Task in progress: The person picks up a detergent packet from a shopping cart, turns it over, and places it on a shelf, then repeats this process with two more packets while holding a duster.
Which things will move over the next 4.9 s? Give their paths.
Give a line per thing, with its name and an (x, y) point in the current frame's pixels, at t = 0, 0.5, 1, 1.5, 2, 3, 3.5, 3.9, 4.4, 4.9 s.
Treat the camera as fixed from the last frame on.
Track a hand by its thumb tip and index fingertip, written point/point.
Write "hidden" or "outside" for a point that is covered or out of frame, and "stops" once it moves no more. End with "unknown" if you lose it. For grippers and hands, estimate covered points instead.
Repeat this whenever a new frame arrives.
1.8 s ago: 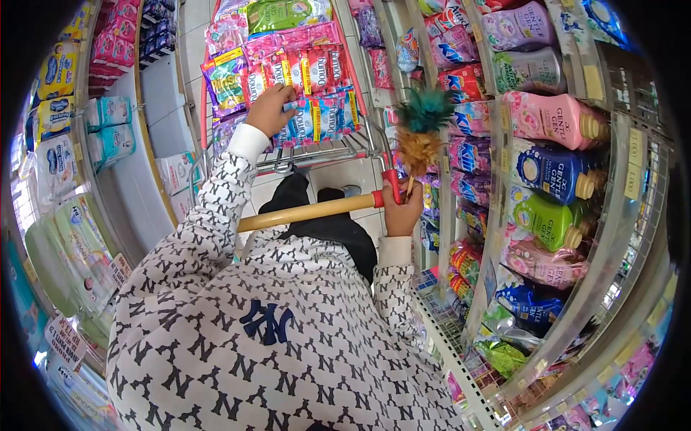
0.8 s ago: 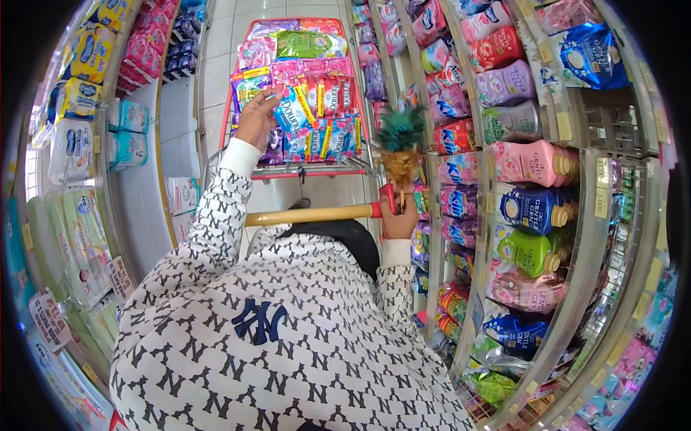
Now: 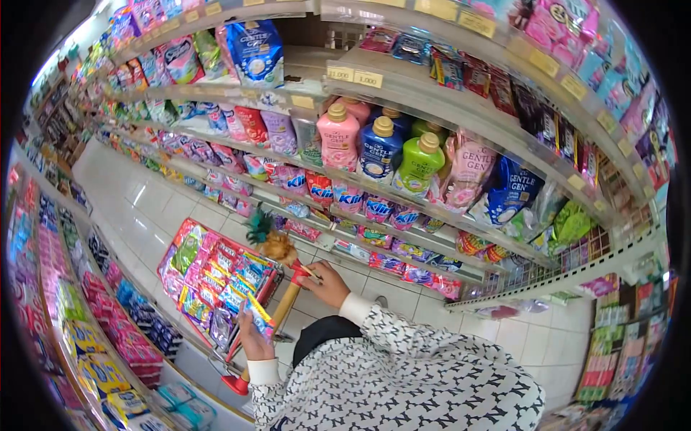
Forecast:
green and brown feather duster: (271, 240) (300, 231) (306, 242) (357, 244) (346, 246) (359, 189) (346, 241) (310, 225) (306, 192) (278, 251)
blue Downy packet: (259, 318) (191, 278) (230, 297) stops
red Downy packet: (215, 277) (209, 282) (202, 287) (207, 263) (207, 263) (366, 259) (337, 260) (306, 254) (305, 242) (284, 227)
left hand: (246, 313)/(245, 301) (201, 278)/(177, 271) (213, 296)/(206, 286) (214, 265)/(206, 261) (208, 257)/(203, 258) (323, 249)/(355, 235) (292, 253)/(329, 230) (259, 251)/(292, 227) (277, 232)/(296, 223) (258, 240)/(285, 221)
right hand: (301, 279)/(305, 269) (331, 267)/(333, 261) (336, 271)/(338, 270) (375, 284)/(374, 283) (365, 280)/(367, 280) (372, 249)/(371, 249) (398, 260)/(392, 254) (357, 248)/(351, 243) (319, 246)/(320, 242) (320, 269)/(318, 264)

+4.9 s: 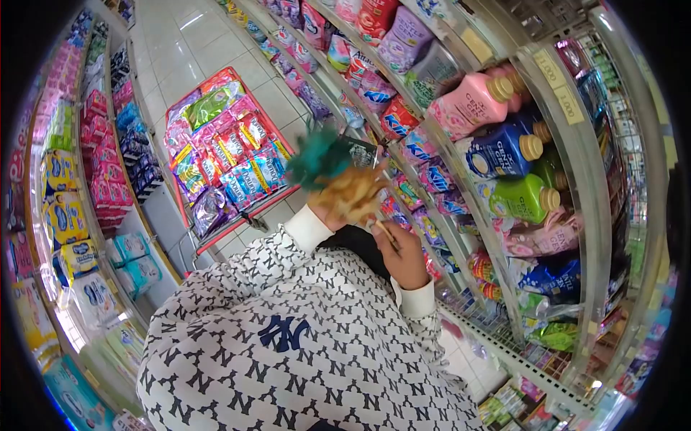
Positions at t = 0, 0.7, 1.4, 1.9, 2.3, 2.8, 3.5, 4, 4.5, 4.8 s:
green and brown feather duster: (340, 181) (430, 155) (368, 159) (394, 163) (386, 156) (345, 163) (330, 145) (248, 171) stops
red Downy packet: (357, 154) (354, 178) (335, 195) (335, 189) (324, 183) (315, 174) (287, 190) (311, 200) (412, 196) (453, 223)
left hand: (326, 156)/(367, 154) (334, 158)/(369, 156) (334, 170)/(361, 159) (330, 169)/(359, 163) (320, 170)/(348, 161) (265, 159)/(315, 148) (262, 183)/(288, 166) (310, 192)/(311, 172) (401, 213)/(401, 150) (435, 229)/(463, 198)
right hand: (376, 232)/(375, 222) (430, 214)/(420, 211) (385, 219)/(382, 212) (414, 215)/(415, 210) (406, 208)/(404, 202) (387, 207)/(388, 203) (353, 203)/(350, 197) (354, 201)/(342, 187) (404, 223)/(408, 205) (438, 245)/(441, 226)

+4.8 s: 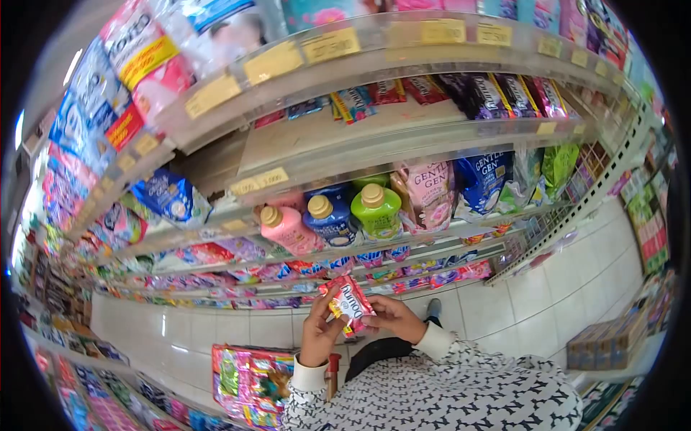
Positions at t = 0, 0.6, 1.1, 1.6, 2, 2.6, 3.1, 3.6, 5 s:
red Downy packet: (349, 305) (423, 119) (416, 89) (434, 97) (434, 97) (434, 97) (434, 97) (434, 97) (427, 98)
left hand: (348, 319)/(337, 288) (392, 122)/(395, 93) (385, 95)/(385, 83) (391, 100)/(390, 89) (404, 101)/(402, 88) (410, 104)/(407, 90) (414, 107)/(408, 92) (419, 106)/(413, 90) (424, 109)/(422, 77)
right hand: (365, 319)/(358, 306) (442, 287)/(440, 280) (469, 264)/(465, 257) (468, 257)/(463, 248) (469, 261)/(465, 252) stops

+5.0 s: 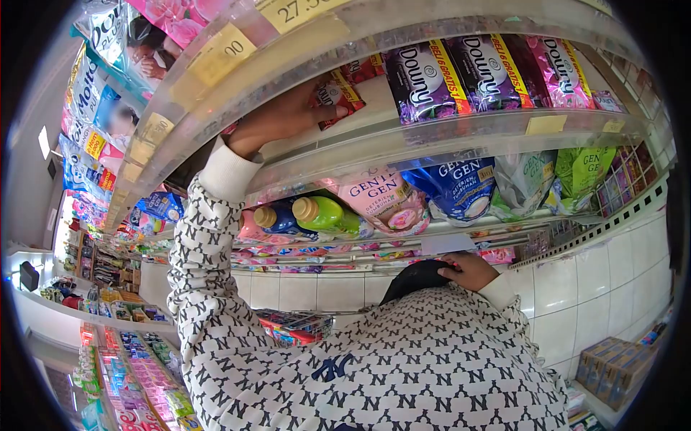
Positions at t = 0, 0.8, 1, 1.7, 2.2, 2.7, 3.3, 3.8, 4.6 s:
green and brown feather duster: hidden hidden hidden hidden (271, 354) (271, 354) (279, 348) (254, 291) (277, 323)
red Downy packet: (339, 98) (347, 79) (349, 85) (303, 99) (271, 110) hidden hidden hidden hidden
red Downy packet: hidden hidden hidden hidden hidden hidden (262, 359) (269, 342) (268, 345)
left hand: (346, 109)/(345, 63) (330, 102)/(332, 68) (316, 107)/(319, 73) (320, 104)/(323, 78) (262, 282)/(288, 257) (273, 320)/(288, 305) (267, 366)/(267, 365) (263, 340)/(264, 346) (247, 362)/(255, 334)
right hand: (441, 274)/(444, 262) (440, 280)/(444, 266) (441, 279)/(446, 267) (440, 280)/(442, 267) (368, 294)/(364, 286) (288, 312)/(289, 308) (298, 356)/(290, 352) (295, 325)/(292, 316) (287, 322)/(288, 319)

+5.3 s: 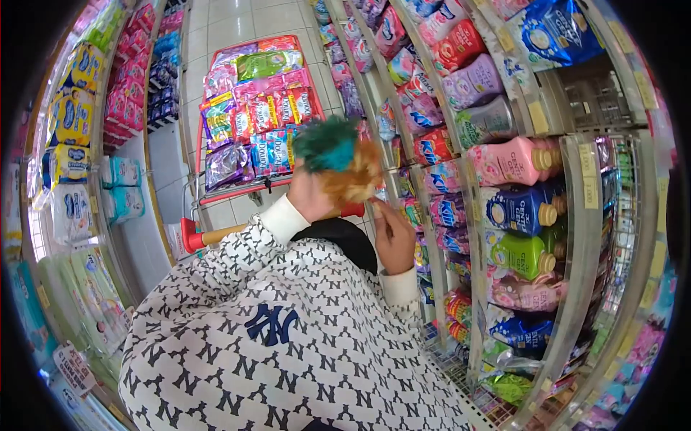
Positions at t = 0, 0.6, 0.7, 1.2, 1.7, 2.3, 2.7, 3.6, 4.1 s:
green and brown feather duster: (341, 164) (346, 132) (301, 154) (347, 160) (370, 126) (345, 170) (384, 138) (322, 129) (377, 139)
red Downy packet: (335, 166) (346, 169) (348, 170) (331, 177) (351, 183) (326, 188) (343, 179) (352, 179) (316, 170)
left hand: (300, 133)/(362, 141) (331, 154)/(363, 160) (328, 157)/(362, 156) (298, 143)/(340, 143) (338, 157)/(364, 157) (315, 153)/(345, 143) (329, 161)/(357, 159) (323, 154)/(365, 155) (291, 147)/(331, 139)
right hand: (380, 212)/(380, 201) (357, 198)/(359, 195) (346, 208)/(346, 202) (385, 212)/(386, 209) (368, 191)/(369, 190) (394, 208)/(396, 204) (398, 194)/(399, 192) (344, 199)/(347, 194) (395, 196)/(395, 192)

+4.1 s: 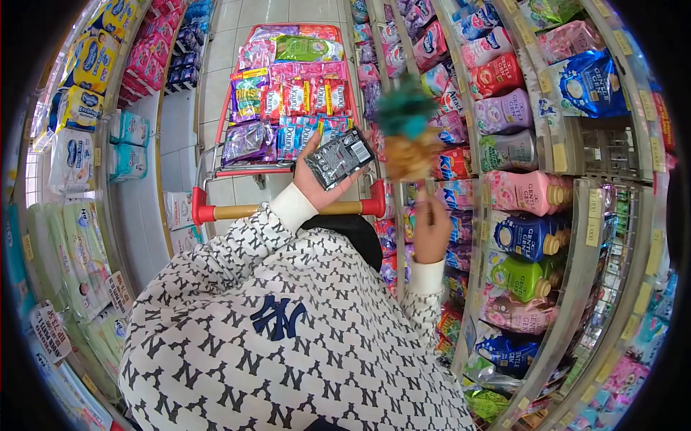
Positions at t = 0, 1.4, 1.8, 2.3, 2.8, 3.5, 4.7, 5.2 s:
green and brown feather duster: (409, 138) (363, 148) (363, 148) hidden hidden hidden hidden hidden
red Downy packet: (339, 158) (438, 236) (498, 300) (538, 358) (592, 348) (603, 306) (597, 299) (597, 302)
left hand: (319, 129)/(360, 130) (419, 236)/(444, 205) (484, 303)/(515, 296) (530, 358)/(551, 355) (599, 348)/(613, 334) (617, 305)/(625, 297) (602, 300)/(610, 299) (595, 299)/(603, 305)
right hand: (414, 199)/(414, 195) (430, 248)/(444, 229) (484, 311)/(502, 296) (527, 365)/(540, 353) (492, 357)/(502, 343) (482, 351)/(485, 336) (472, 357)/(474, 340) (473, 355)/(474, 339)

